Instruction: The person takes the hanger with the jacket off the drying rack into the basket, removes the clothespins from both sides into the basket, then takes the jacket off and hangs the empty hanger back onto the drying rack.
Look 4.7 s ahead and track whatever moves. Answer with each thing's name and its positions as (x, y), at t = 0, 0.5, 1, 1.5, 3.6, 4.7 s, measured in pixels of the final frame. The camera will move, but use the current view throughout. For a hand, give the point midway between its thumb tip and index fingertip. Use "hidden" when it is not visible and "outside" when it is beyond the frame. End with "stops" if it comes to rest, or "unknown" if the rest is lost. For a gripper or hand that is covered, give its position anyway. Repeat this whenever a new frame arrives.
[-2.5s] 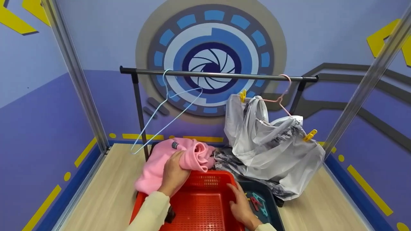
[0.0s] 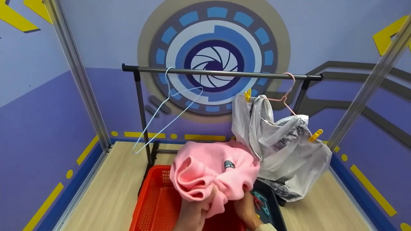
pink garment: (215, 172) (209, 167) (207, 164) (208, 158) (205, 156) (201, 148)
left hand: (221, 189) (210, 165) (206, 152) (220, 150) (217, 148) (174, 147)

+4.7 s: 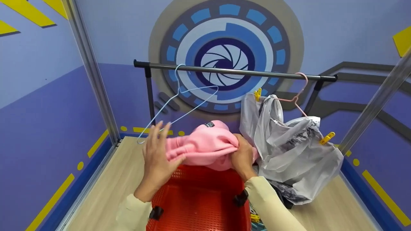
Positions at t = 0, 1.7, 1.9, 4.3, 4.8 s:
pink garment: (209, 146) (210, 149) (210, 146) (196, 191) (196, 189)
right hand: (231, 142) (222, 140) (227, 135) (226, 190) (197, 200)

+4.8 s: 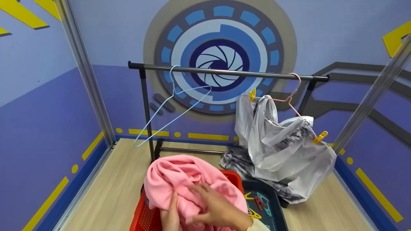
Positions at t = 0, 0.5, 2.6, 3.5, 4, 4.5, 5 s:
pink garment: (191, 189) (193, 189) hidden (194, 197) (195, 197) (195, 196) (200, 201)
left hand: (177, 189) (156, 183) unknown
right hand: (192, 201) (202, 204) unknown

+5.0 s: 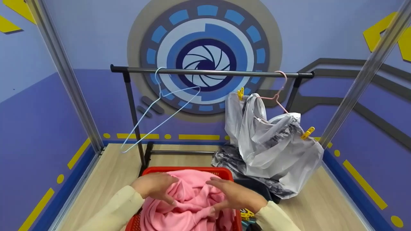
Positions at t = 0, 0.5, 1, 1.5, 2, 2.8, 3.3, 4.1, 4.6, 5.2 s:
grey and white jacket: (272, 146) (272, 146) (272, 146) (272, 146) (272, 146) (272, 146) (272, 146) (266, 146) (257, 145) (247, 143)
pink hanger: (277, 98) (277, 98) (277, 98) (277, 98) (277, 98) (277, 98) (277, 98) (274, 98) (269, 99) (262, 100)
yellow clothespin: (308, 133) (308, 133) (308, 133) (308, 133) (308, 133) (308, 133) (308, 133) (300, 137) (287, 141) (272, 143)
left hand: (180, 197) (200, 182) (210, 178) (213, 177) (220, 176) (228, 176) (227, 177) (229, 178) (232, 178) (237, 173)
right hand: (210, 197) (224, 179) (238, 171) (254, 166) (274, 164) (312, 157) (322, 155) (307, 158) (291, 163) (271, 165)

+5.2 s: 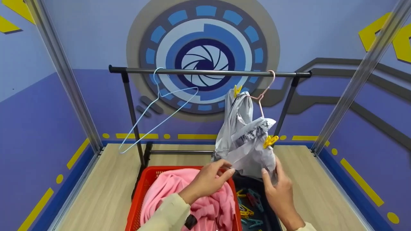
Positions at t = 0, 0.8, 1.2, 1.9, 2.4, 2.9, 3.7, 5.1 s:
grey and white jacket: (245, 141) (237, 140) (236, 141) stops
pink hanger: (260, 99) (249, 99) (247, 98) (243, 98) stops
yellow clothespin: (270, 141) (251, 140) (247, 140) (242, 141) (240, 141) (239, 144) (238, 144) (254, 148)
left hand: (236, 171) (245, 153) (246, 149) (242, 144) stops
right hand: (270, 163) (244, 171) (239, 174) (231, 191) (260, 166) (248, 150) (250, 145) (268, 152)

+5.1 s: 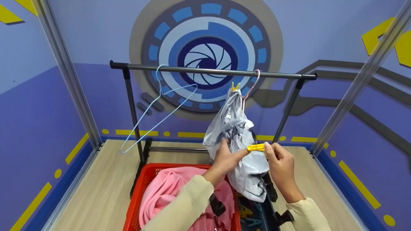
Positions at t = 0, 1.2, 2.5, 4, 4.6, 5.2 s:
grey and white jacket: (235, 142) (235, 142) (230, 138) (229, 153) (234, 163) (237, 166)
pink hanger: (245, 98) (244, 98) (249, 96) (255, 147) (257, 185) (256, 197)
yellow clothespin: (256, 148) (251, 196) (248, 223) hidden hidden hidden
yellow clothespin: (235, 87) (235, 87) (239, 77) (268, 110) (283, 148) (285, 162)
left hand: (241, 145) (241, 145) (227, 141) (208, 167) (203, 183) (201, 188)
right hand: (269, 153) (258, 194) (250, 229) (286, 172) (298, 168) (293, 173)

